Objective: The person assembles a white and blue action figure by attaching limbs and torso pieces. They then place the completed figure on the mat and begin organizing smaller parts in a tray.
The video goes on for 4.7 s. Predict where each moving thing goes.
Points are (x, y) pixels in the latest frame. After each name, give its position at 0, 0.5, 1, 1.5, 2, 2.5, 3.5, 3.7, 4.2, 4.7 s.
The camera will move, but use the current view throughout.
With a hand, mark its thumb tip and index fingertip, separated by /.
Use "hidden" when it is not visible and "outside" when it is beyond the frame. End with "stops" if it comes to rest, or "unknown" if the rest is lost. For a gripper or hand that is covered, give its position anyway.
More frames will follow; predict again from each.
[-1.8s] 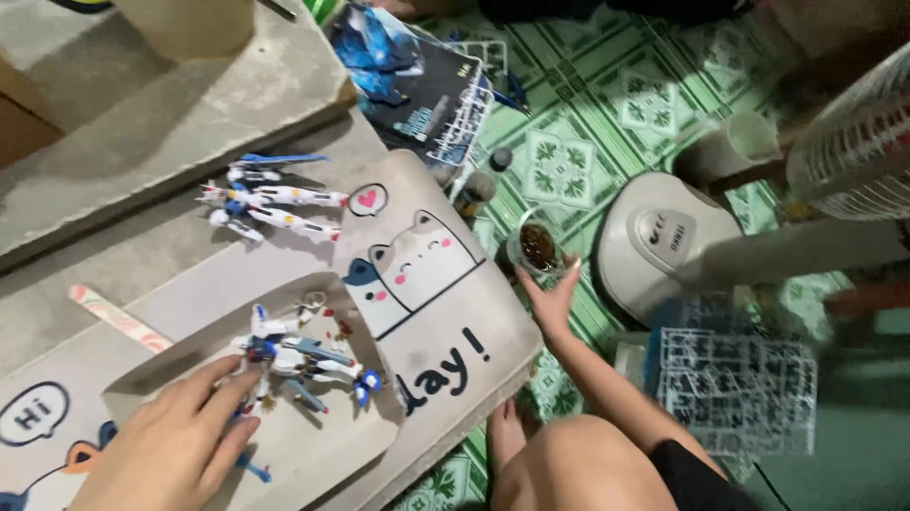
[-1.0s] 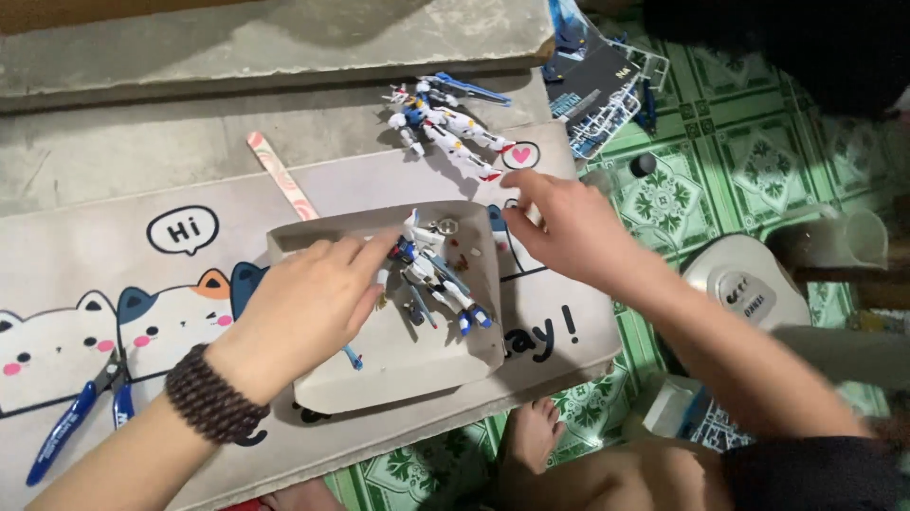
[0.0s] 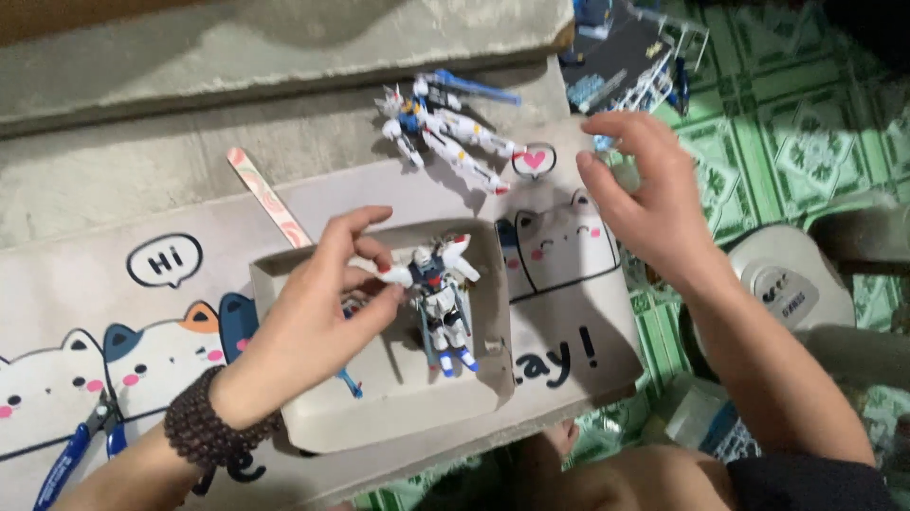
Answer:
white and blue action figure with blue feet: (438, 295) (449, 308) (450, 303) (446, 312) (442, 309) (443, 304) (434, 309) (428, 306) (421, 303) (420, 304)
left hand: (391, 296)/(388, 215) (413, 307)/(419, 235) (411, 318)/(421, 245) (427, 329)/(424, 253) (439, 347)/(437, 279) (432, 334)/(444, 295) (420, 314)/(441, 267) (405, 316)/(417, 299) (383, 326)/(395, 301) (379, 328)/(399, 306)
right hand: (587, 161)/(583, 130) (472, 322)/(444, 272) (474, 333)/(444, 284) (460, 328)/(433, 289) (462, 321)/(451, 285) (455, 312)/(445, 278) (448, 319)/(454, 303) (428, 329)/(425, 313) (423, 325)/(420, 261) (428, 328)/(414, 296)

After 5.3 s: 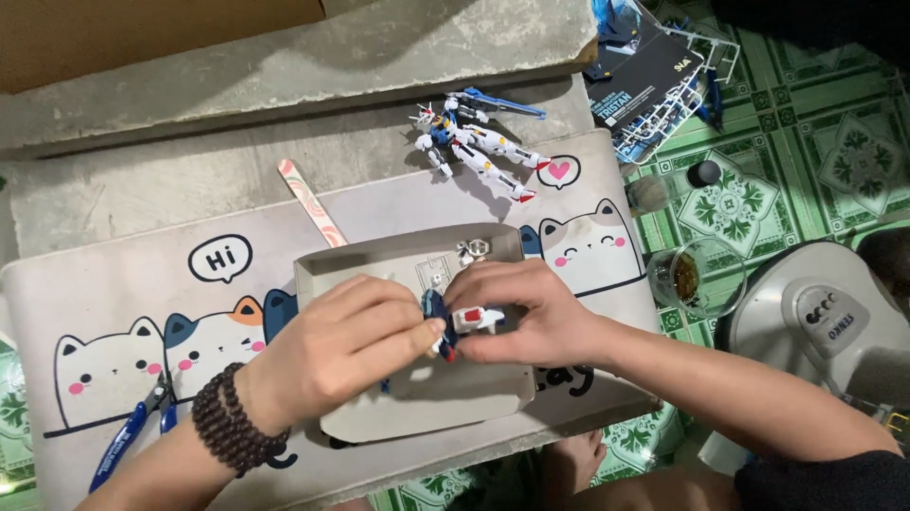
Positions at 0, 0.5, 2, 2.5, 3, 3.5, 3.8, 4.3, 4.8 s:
white and blue action figure with blue feet: (455, 322) (462, 357) (477, 403) (472, 404) (477, 398) (466, 364) (458, 316) (439, 336) (460, 336)
left hand: (424, 343)/(436, 327) (421, 373)/(433, 362) (438, 446)/(469, 377) (458, 466)/(484, 391) (449, 439)/(483, 388) (436, 370)/(469, 316) (398, 325)/(434, 286) (397, 311)/(432, 299) (411, 325)/(419, 330)
right hand: (463, 353)/(457, 325) (466, 390)/(456, 361) (507, 420)/(483, 389) (498, 426)/(493, 405) (518, 407)/(489, 393) (479, 401)/(465, 367) (471, 361)/(476, 299) (464, 382)/(451, 346) (476, 372)/(464, 341)

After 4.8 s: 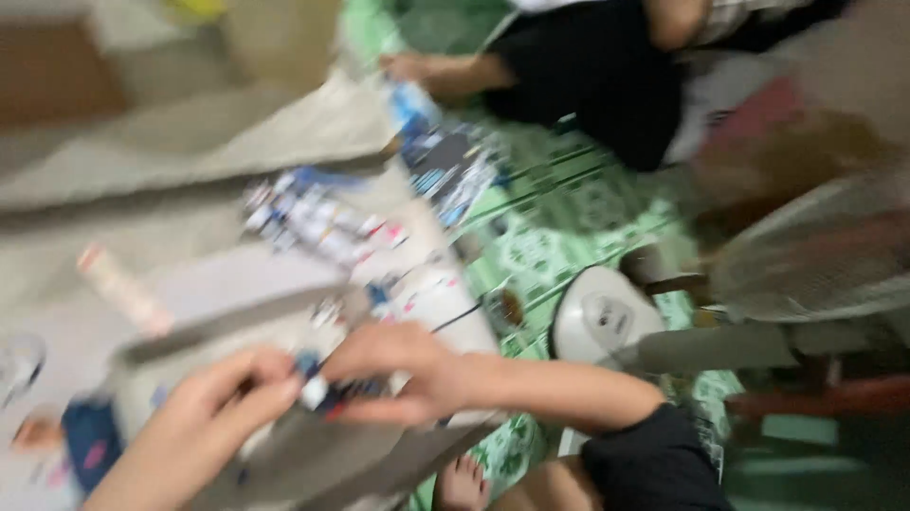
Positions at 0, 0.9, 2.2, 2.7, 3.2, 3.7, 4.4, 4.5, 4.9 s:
white and blue action figure with blue feet: (330, 386) (312, 405) (301, 382) (319, 378) (317, 362) (329, 353) (306, 382) stops
left hand: (280, 395)/(290, 399) (277, 397)/(293, 413) (288, 412)/(293, 341) (309, 410)/(313, 343) (293, 368)/(297, 335) (263, 372)/(301, 343) (245, 384)/(272, 354) (240, 374)/(275, 347) (246, 376)/(259, 350)
right hand: (347, 406)/(330, 378) (314, 420)/(302, 384) (336, 383)/(326, 351) (391, 343)/(357, 302) (337, 386)/(333, 288) (363, 347)/(334, 309) (360, 331)/(341, 317) (358, 345)/(334, 320) (389, 245)/(380, 223)

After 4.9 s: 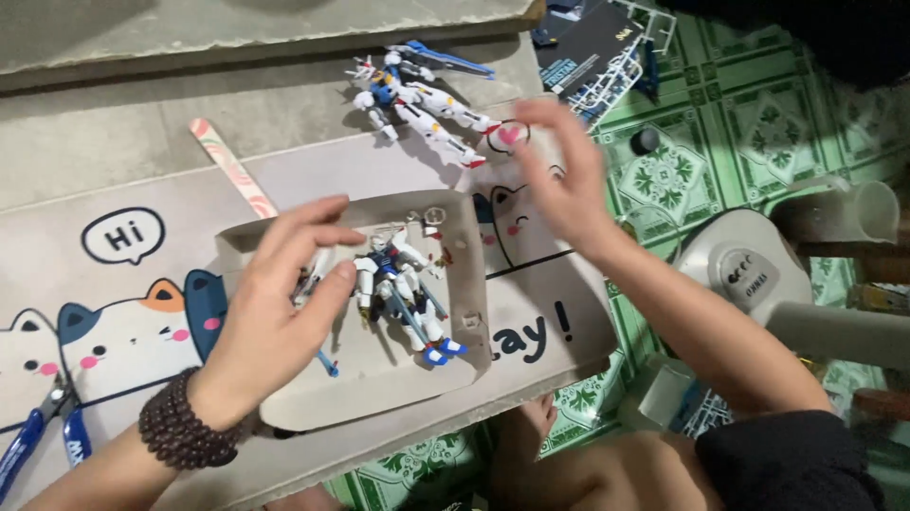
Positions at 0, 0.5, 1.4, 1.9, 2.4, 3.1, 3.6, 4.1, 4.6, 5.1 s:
white and blue action figure with blue feet: (401, 287) (401, 287) (401, 287) (381, 296) (327, 298) (330, 302) (320, 297) (218, 138) (242, 53) (253, 47)
left hand: (347, 272)/(362, 247) (297, 242)/(294, 200) (397, 294)/(370, 223) (342, 286)/(362, 251) (291, 270)/(306, 246) (330, 270)/(314, 212) (310, 298)/(300, 204) (205, 189)/(99, 62) (225, 78)/outside (197, 35)/outside
right hand: (519, 147)/(515, 117) (503, 166)/(506, 112) (505, 144)/(508, 107) (505, 142)/(509, 104) (504, 140)/(506, 104) (506, 143)/(506, 105) (503, 142)/(504, 107) (508, 142)/(509, 103) stops

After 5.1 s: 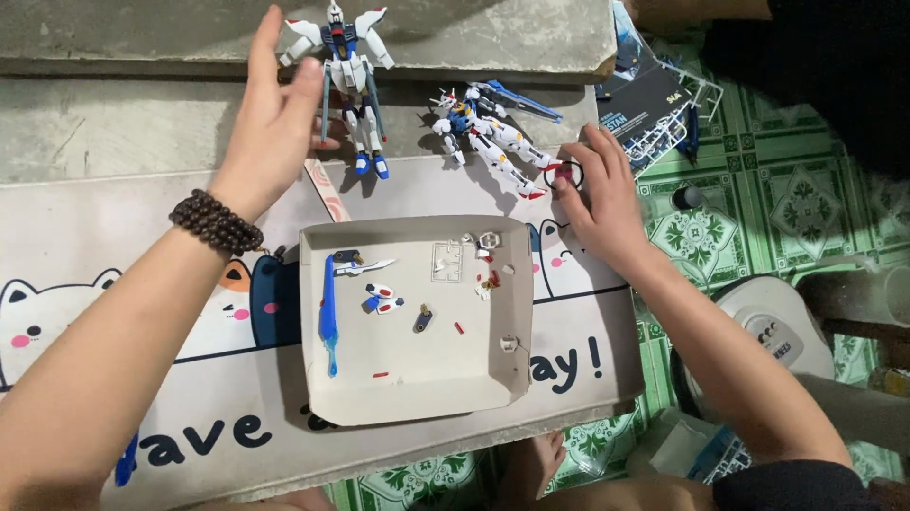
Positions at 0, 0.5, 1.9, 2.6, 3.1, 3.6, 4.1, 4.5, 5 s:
long blue plastic blade piece: (328, 315) (328, 315) (328, 315) (328, 315) (374, 309) (415, 304) (441, 330) (422, 251) (454, 248)
small white toy rifle piece: (364, 267) (364, 267) (385, 269) (422, 289) (440, 313) (459, 338) stops
left hand: (310, 66)/(272, 7) (270, 131)/(284, 109) (350, 283)/(358, 268) (388, 308)/(396, 277) (374, 339)/(444, 258) (360, 325)/(413, 238) (391, 341)/(417, 306) (373, 283)/(384, 256) (402, 282)/(421, 247)

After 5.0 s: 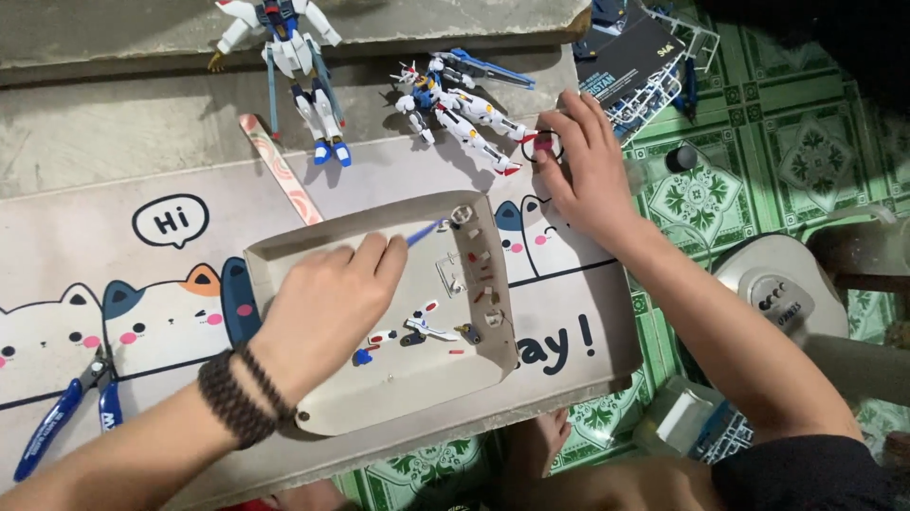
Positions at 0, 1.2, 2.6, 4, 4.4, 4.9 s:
long blue plastic blade piece: (418, 236) hidden (403, 252) stops
left hand: (371, 274)/(387, 236) (428, 267)/(434, 248) (448, 301)/(483, 261) (413, 339)/(407, 307) (412, 335)/(422, 317) (402, 356)/(397, 355)

